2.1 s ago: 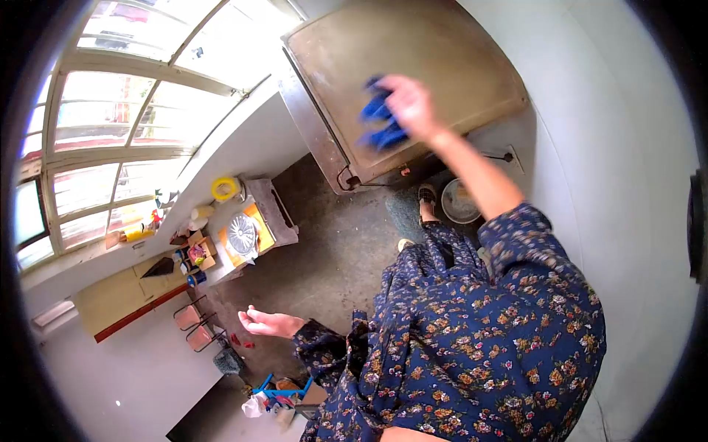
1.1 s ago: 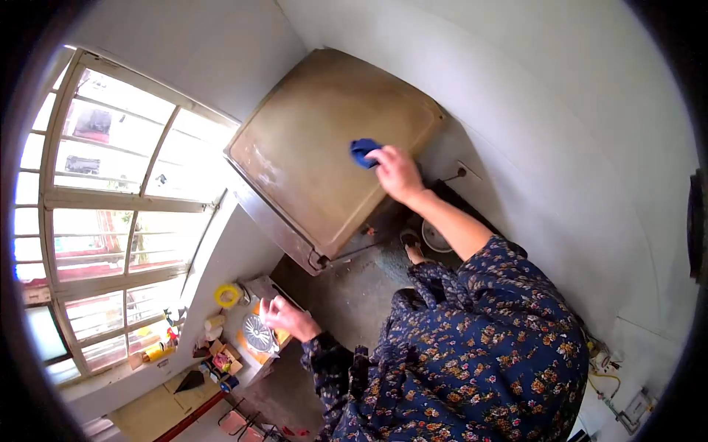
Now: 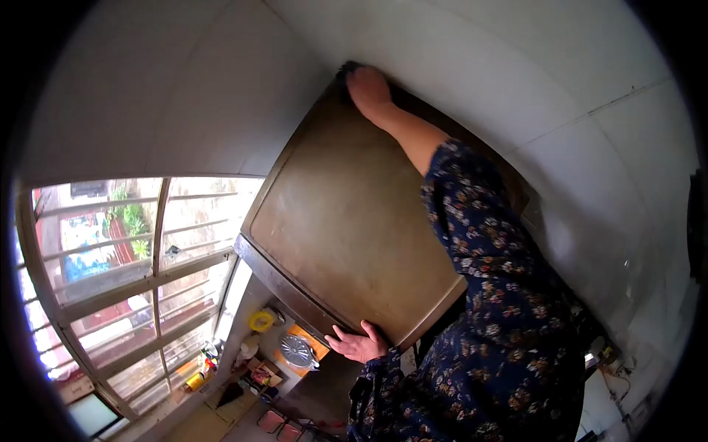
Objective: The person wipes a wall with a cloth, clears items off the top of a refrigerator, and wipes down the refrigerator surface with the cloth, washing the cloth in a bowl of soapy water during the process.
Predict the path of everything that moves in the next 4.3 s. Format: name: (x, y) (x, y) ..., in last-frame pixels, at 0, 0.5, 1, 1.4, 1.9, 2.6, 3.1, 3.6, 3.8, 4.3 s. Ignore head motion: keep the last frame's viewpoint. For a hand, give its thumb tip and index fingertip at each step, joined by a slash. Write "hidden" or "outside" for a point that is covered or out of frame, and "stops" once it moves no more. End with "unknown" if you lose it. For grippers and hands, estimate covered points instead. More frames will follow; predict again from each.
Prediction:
blue cloth: (348, 72) (450, 135) (473, 211) (412, 157) (329, 91) (409, 326) (488, 188) (394, 326) (391, 344) (399, 324)
left hand: (363, 321)/(333, 327) (358, 316)/(329, 322) (359, 311)/(329, 319) (362, 318)/(332, 324) (360, 316)/(331, 321) (357, 310)/(328, 317) (356, 311)/(329, 318) (344, 319)/(329, 316) (325, 332)/(314, 326) (347, 333)/(329, 334)
right hand: (353, 82)/(356, 81) (464, 149)/(464, 146) (479, 231)/(483, 209) (428, 166)/(412, 146) (341, 92)/(329, 78) (423, 323)/(410, 323) (487, 204)/(494, 184) (405, 328)/(401, 324) (406, 334)/(394, 328) (421, 323)/(404, 329)

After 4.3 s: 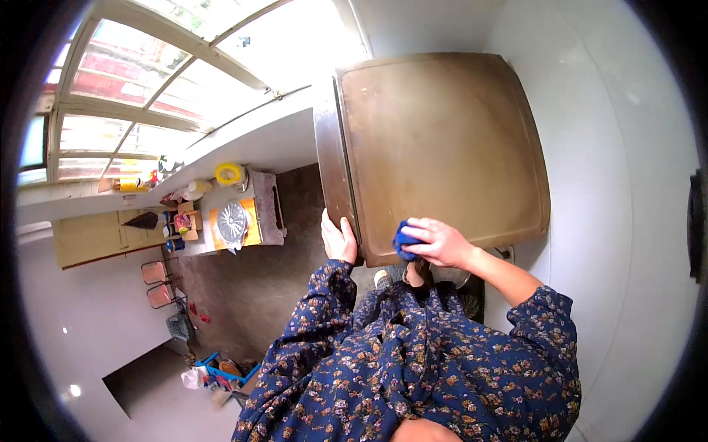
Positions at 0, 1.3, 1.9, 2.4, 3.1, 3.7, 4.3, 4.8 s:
blue cloth: (406, 241) (307, 96) (298, 128) (309, 73) (306, 140) (339, 203) (403, 231) (451, 261)
left hand: (344, 219)/(324, 208) (345, 220)/(325, 209) (347, 220)/(326, 210) (348, 222)/(326, 212) (341, 217)/(318, 210) (315, 245)/(308, 239) (331, 235)/(328, 224) (371, 238)/(368, 226)
right hand: (421, 255)/(408, 248) (320, 96)/(321, 91) (324, 120)/(321, 118) (318, 68)/(318, 61) (326, 133)/(329, 128) (365, 197)/(362, 192) (422, 203)/(401, 202) (455, 255)/(456, 252)

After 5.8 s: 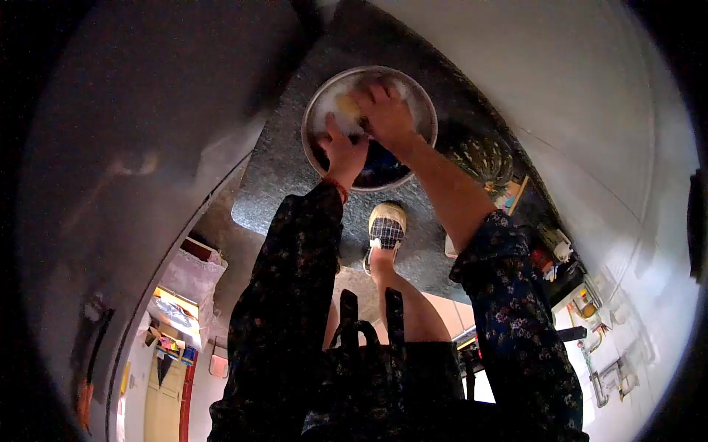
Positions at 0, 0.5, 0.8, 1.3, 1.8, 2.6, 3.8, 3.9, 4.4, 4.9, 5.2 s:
blue cloth: (379, 160) (379, 160) (379, 160) (379, 160) (369, 137) (364, 127) (384, 117) (386, 111) (424, 147) (467, 156) (606, 279)
yellow sponge: (350, 105) (369, 105) (371, 123) (381, 107) (377, 124) stops
steel wool scrubber: hidden (345, 116) (346, 114) (363, 121) (339, 131) hidden hidden hidden (387, 147) (438, 181) (477, 212)
left hand: (362, 138)/(329, 114) (357, 118)/(343, 107) (355, 117)/(350, 111) (365, 128)/(348, 109) (374, 164)/(357, 140) (353, 121)/(341, 123) (360, 125)/(369, 133) (366, 117)/(368, 127) (375, 139)/(391, 136) (448, 199)/(432, 150) (441, 282)/(412, 213)
right hand: (370, 113)/(360, 90) (369, 122)/(376, 92) (366, 119)/(373, 102) (383, 117)/(383, 93) (378, 141)/(391, 120) (364, 128)/(371, 116) (389, 116)/(386, 120) (392, 114)/(387, 120) (429, 138)/(422, 124) (453, 153)/(431, 152) (508, 175)/(472, 162)

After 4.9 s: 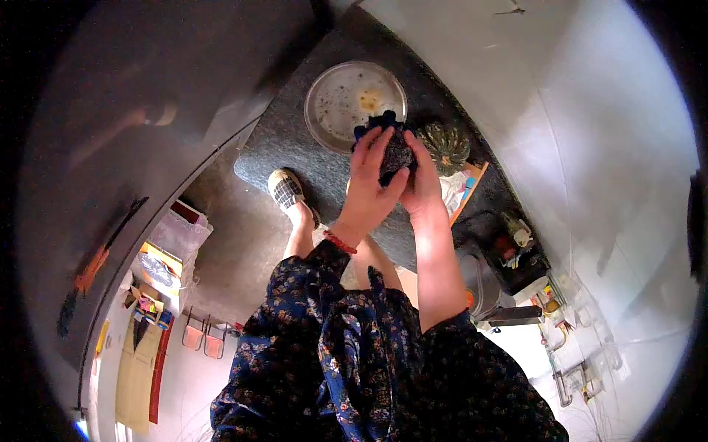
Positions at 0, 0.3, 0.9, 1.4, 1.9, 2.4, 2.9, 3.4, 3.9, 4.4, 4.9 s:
blue cloth: (384, 133) (411, 149) hidden hidden hidden (73, 368) (75, 382) hidden hidden hidden (98, 366)
steel wool scrubber: (396, 156) (418, 181) hidden hidden hidden hidden hidden hidden hidden hidden hidden
left hand: (402, 171)/(391, 130) (375, 225)/(356, 171) (125, 402)/(101, 396) (81, 371)/(74, 364) (100, 361)/(90, 360) (103, 348)/(93, 350) (104, 369)/(98, 358) (100, 355)/(96, 343) (99, 359)/(95, 345) (101, 355)/(95, 344) (124, 352)/(118, 333)
right hand: (412, 135)/(396, 132) (446, 154)/(419, 142) unknown

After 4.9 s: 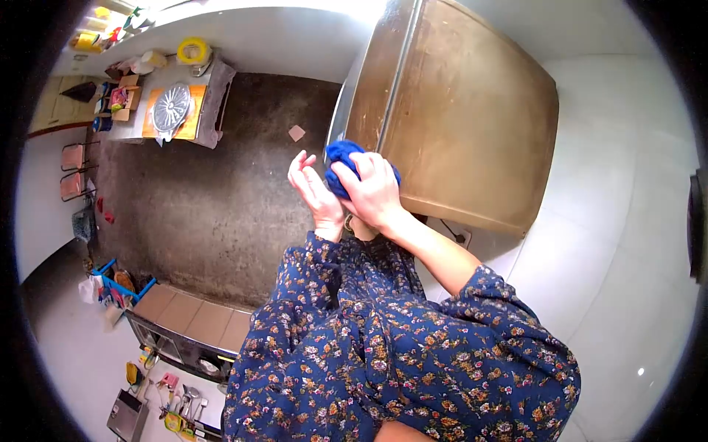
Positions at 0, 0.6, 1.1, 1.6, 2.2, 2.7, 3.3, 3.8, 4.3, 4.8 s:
blue cloth: (345, 165) (366, 126) (394, 50) (451, 137) (449, 23) (417, 145) (422, 171) (418, 130) (486, 135) (530, 179)
left hand: (304, 169)/(303, 154) (274, 212)/(270, 200) (286, 205)/(283, 193) (340, 158)/(330, 145) (356, 147)/(343, 132) (345, 150)/(332, 137) (346, 151)/(332, 138) (346, 148)/(331, 135) stops
right hand: (339, 186)/(338, 170) (359, 148)/(364, 121) (385, 58)/(397, 43) (438, 140)/(456, 127) (440, 31)/(451, 17) (422, 158)/(419, 152) (425, 191)/(424, 182) (416, 154)/(420, 142) (478, 143)/(476, 145) (523, 179)/(533, 178)

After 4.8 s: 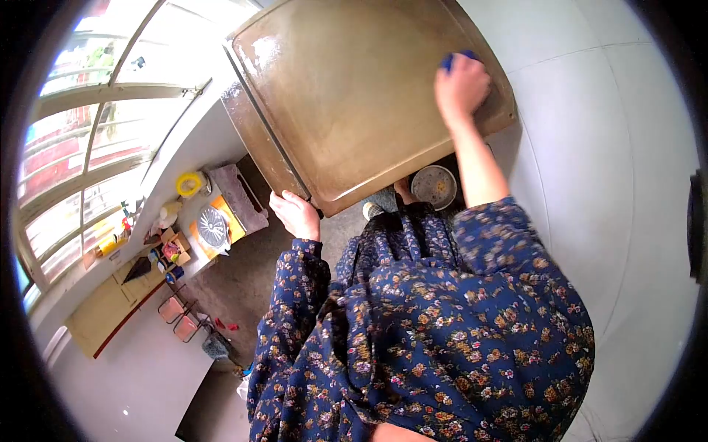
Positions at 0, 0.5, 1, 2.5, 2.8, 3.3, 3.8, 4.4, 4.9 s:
blue cloth: (456, 62) (476, 110) (344, 168) (293, 155) (221, 32) (310, 145) outside (247, 21) outside
right hand: (448, 69)/(458, 58) (467, 119)/(476, 109) (349, 180)/(353, 178) (303, 160)/(284, 152) (222, 37)/(215, 22) (320, 150)/(298, 138) outside (218, 31)/(216, 22) outside

